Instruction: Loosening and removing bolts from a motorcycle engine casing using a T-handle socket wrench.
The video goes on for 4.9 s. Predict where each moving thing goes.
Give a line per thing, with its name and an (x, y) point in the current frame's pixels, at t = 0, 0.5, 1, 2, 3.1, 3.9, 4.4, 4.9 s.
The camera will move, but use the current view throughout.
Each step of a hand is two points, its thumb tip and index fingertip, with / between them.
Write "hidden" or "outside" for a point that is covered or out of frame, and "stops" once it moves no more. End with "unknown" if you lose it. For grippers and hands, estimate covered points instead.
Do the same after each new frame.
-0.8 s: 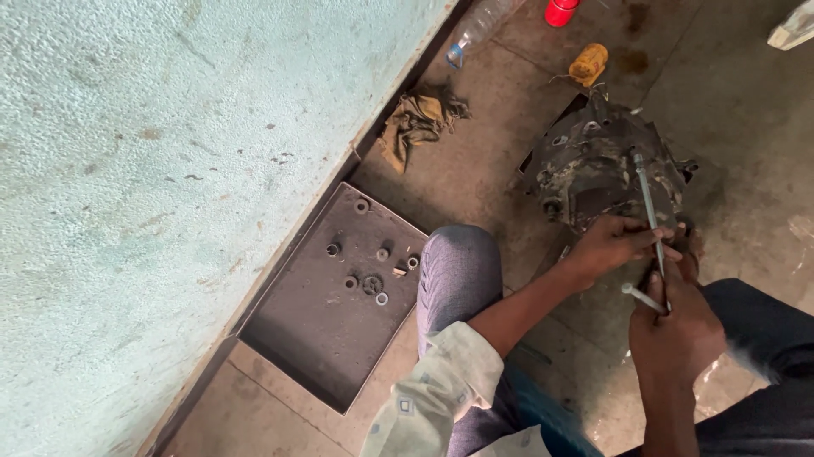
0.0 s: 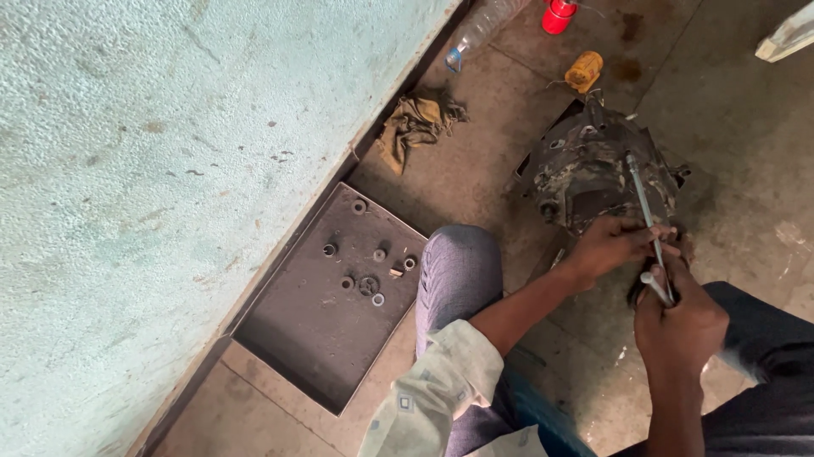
metal T-handle socket wrench: (651, 228) (657, 233) (684, 232) (692, 234) (697, 246) (689, 245) (689, 248) (697, 249)
left hand: (657, 227)/(669, 232) (656, 229)/(663, 239) (686, 227)/(697, 235) (693, 229)/(700, 238) (699, 236)/(704, 247) (689, 230)/(696, 239) (688, 228)/(698, 242) (697, 232)/(707, 242)
right hand: (656, 271)/(665, 259) (705, 322)/(720, 304) (722, 306)/(714, 313) (756, 336)/(781, 330) (751, 316)/(728, 323) (775, 315)/(774, 315) (705, 321)/(696, 326) (732, 331)/(697, 330)

